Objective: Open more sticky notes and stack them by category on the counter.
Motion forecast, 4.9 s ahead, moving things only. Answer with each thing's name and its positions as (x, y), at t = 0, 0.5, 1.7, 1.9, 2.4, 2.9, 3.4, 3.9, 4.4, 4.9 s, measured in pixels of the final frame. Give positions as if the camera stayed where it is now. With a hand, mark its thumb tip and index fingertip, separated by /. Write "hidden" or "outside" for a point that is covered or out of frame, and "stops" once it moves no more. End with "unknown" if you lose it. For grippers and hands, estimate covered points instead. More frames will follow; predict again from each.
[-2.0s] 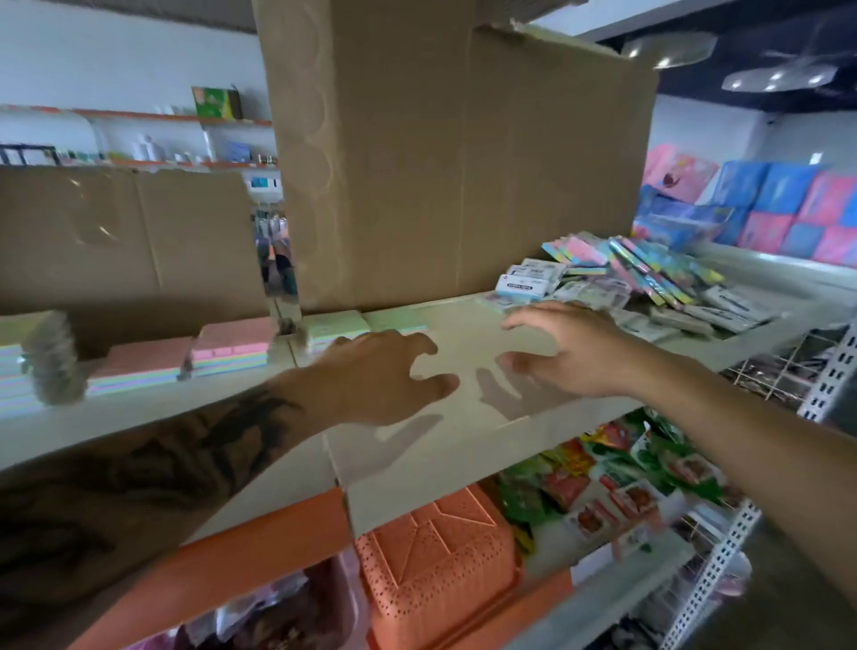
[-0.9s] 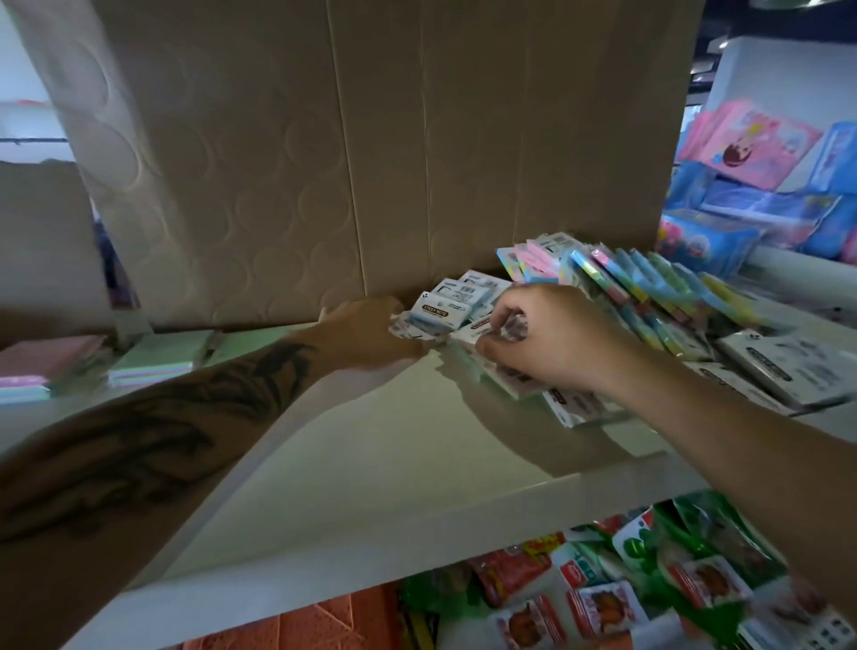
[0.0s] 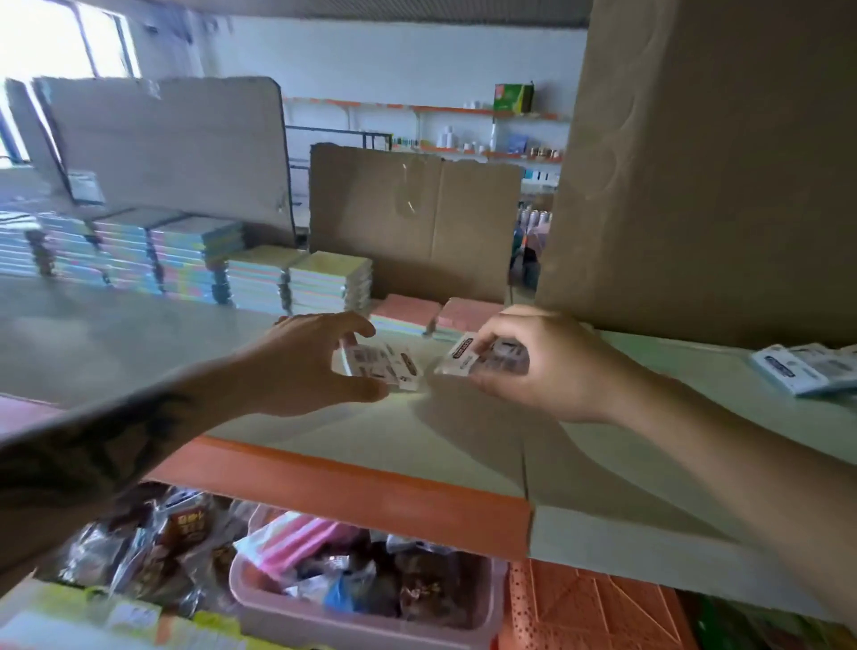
yellow sticky note pack: (382, 365) (346, 360) (306, 328) (275, 312) (261, 249) stops
pink sticky note pack: (482, 357) (383, 357) (389, 373) (389, 373) (389, 373) (389, 373) (377, 352) (403, 383) (366, 362) (360, 395)
left hand: (396, 388)/(375, 331) (339, 380)/(361, 336) (302, 369)/(338, 281) (262, 350)/(295, 283) (253, 275)/(270, 237) (249, 284)/(276, 246) (283, 311)/(308, 270) (357, 398)/(383, 355) (349, 351)/(343, 364) (344, 374)/(330, 387)
right hand: (471, 377)/(474, 357) (378, 375)/(381, 342) (338, 307)/(349, 301) (315, 291)/(325, 292) (269, 387)/(294, 343) (270, 389)/(294, 342) (318, 374)/(339, 339) (388, 408)/(402, 367) (360, 339)/(374, 322) (358, 442)/(350, 356)

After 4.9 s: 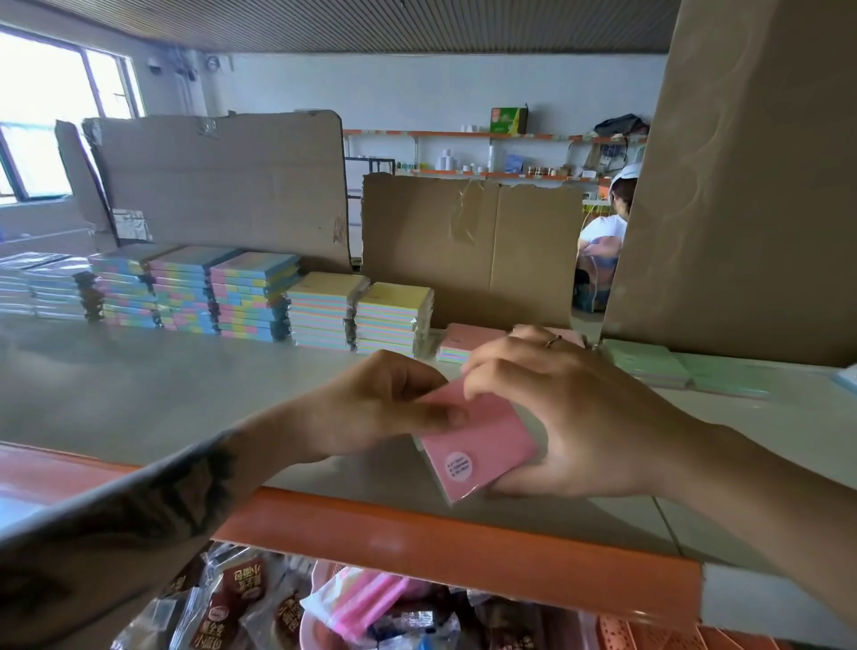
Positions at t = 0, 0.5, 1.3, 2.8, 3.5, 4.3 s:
pink sticky note pack: (475, 440) (483, 315) (537, 345) (549, 342) stops
blue sticky note pack: hidden hidden outside outside (543, 417) (414, 418)
pink sticky note pack: hidden hidden hidden outside (642, 389) (500, 415)
left hand: (465, 419)/(435, 432) (420, 459)/(427, 383) (460, 459)/(461, 381) outside (514, 456)/(512, 387) (439, 444)/(432, 389)
right hand: (484, 495)/(466, 398) (463, 349)/(476, 305) (506, 364)/(520, 332) outside (642, 426)/(649, 400) (463, 466)/(463, 411)

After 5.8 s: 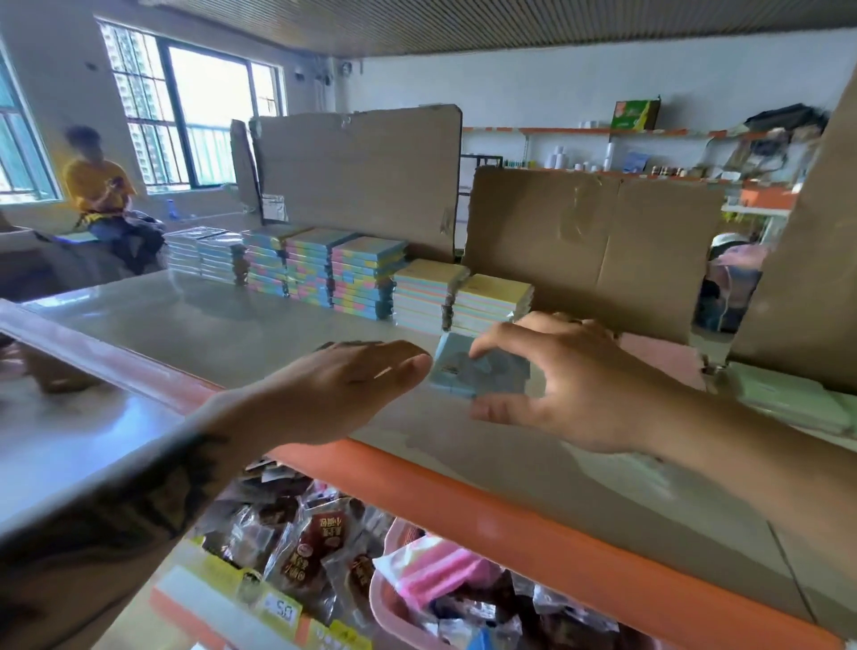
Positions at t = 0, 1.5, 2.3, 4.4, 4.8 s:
blue sticky note pack: (478, 366) (170, 222) (171, 230) hidden hidden
left hand: (421, 356)/(423, 370) (141, 306)/(179, 289) (352, 383)/(380, 348) unknown
right hand: (471, 408)/(469, 351) (204, 243)/(223, 231) (413, 354)/(421, 333) (631, 479)/(630, 446) (621, 475)/(625, 435)

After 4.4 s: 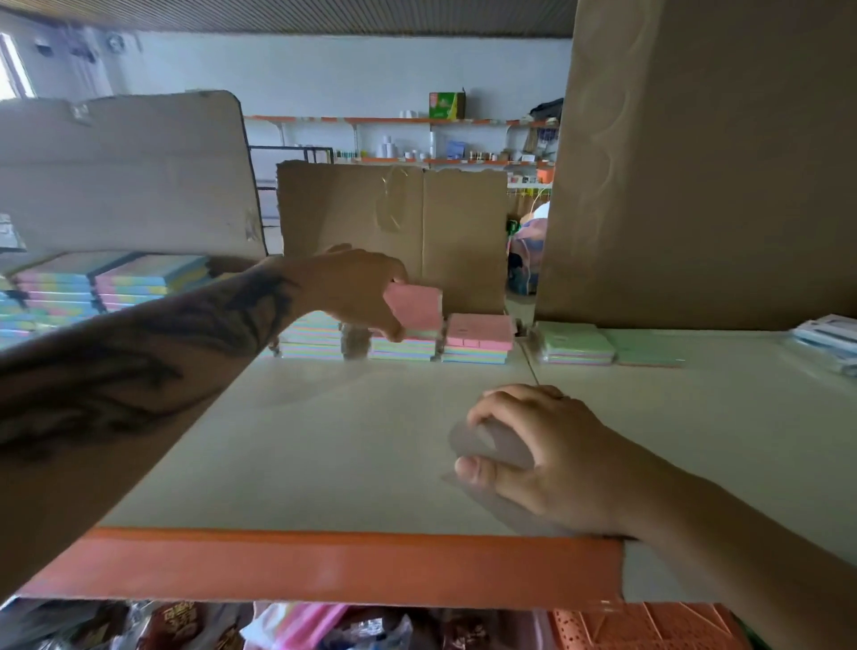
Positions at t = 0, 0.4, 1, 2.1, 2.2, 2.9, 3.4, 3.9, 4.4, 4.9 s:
green sticky note pack: hidden hidden hidden outside outside outside (852, 403) (546, 428) (461, 411) (572, 345)
green sticky note pack: hidden hidden hidden hidden hidden outside outside (602, 397) (553, 423) (549, 432)
right hand: (461, 464)/(466, 425) (457, 460)/(461, 416) (454, 463)/(464, 419) outside outside outside outside (632, 437)/(636, 415) (563, 465)/(564, 430) (596, 352)/(605, 345)

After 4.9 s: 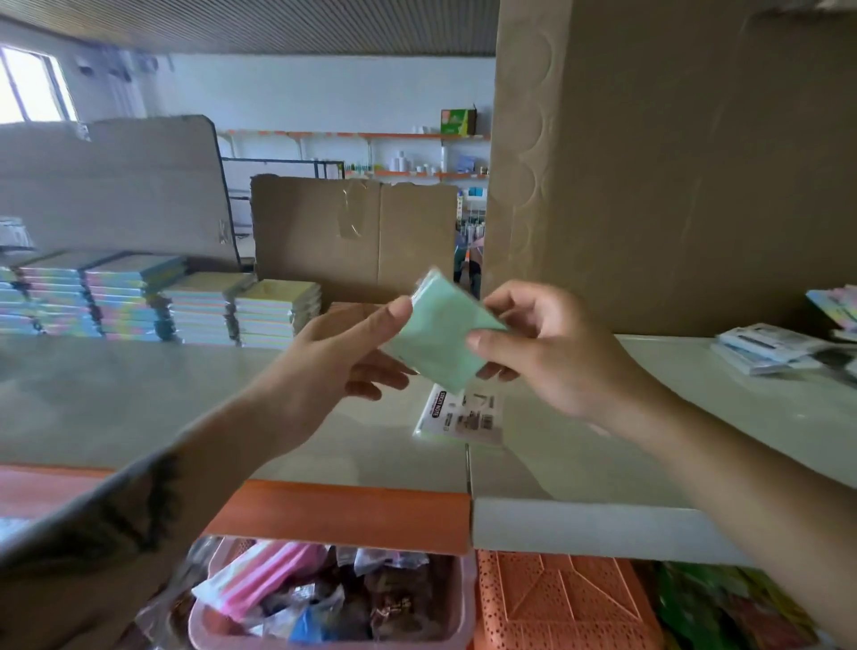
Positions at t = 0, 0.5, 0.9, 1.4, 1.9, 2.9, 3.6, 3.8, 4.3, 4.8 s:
green sticky note pack: (443, 331) (487, 357) (548, 388) (576, 331) (573, 342) hidden hidden (588, 348) stops
green sticky note pack: (461, 414) (461, 414) (461, 414) (461, 414) (462, 417) (488, 344) (504, 383) (555, 312) (577, 333) (574, 334)
left hand: (409, 316)/(418, 337) (438, 332)/(461, 343) (522, 346)/(512, 369) (516, 445)/(486, 369) (492, 453)/(481, 371) (485, 369)/(456, 367) (486, 361)/(447, 396) (513, 395)/(487, 352) (524, 449)/(504, 379) (533, 446)/(509, 379)
right hand: (471, 339)/(475, 332) (514, 359)/(555, 326) (554, 430)/(559, 362) (573, 351)/(578, 324) (570, 367)/(563, 340) (524, 367)/(522, 362) (519, 428)/(501, 357) (559, 349)/(548, 298) (577, 355)/(567, 328) (600, 338)/(588, 314)

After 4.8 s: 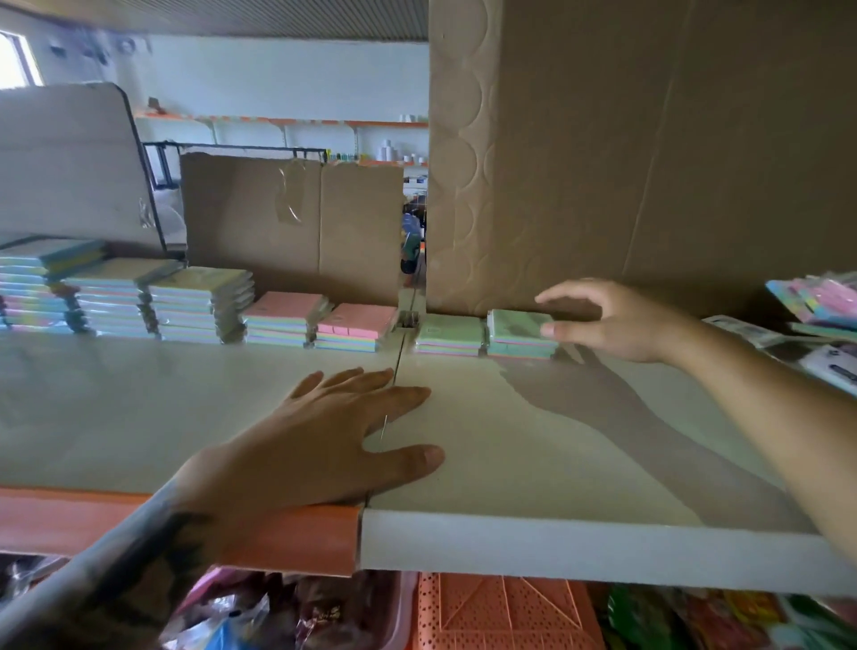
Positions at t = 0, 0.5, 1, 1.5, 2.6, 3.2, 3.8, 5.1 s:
yellow sticky note pack: hidden (714, 354) (714, 354) (729, 345) (334, 383) (281, 364) (261, 364) (163, 266)
blue sticky note pack: (734, 335) (746, 337) (726, 332) (783, 304) (448, 374) (395, 409) stops
left hand: (438, 452)/(435, 376) (688, 417)/(652, 365) (719, 380)/(675, 336) (740, 373)/(690, 331) (339, 431)/(326, 373) (256, 370)/(275, 380) (246, 365)/(258, 361) (90, 420)/(132, 360)
right hand: (543, 331)/(532, 305) (760, 337)/(752, 334) (720, 335)/(754, 328) (793, 329)/(800, 292) (453, 412)/(445, 364) (312, 386)/(295, 366) (288, 358)/(292, 313) (167, 289)/(172, 271)

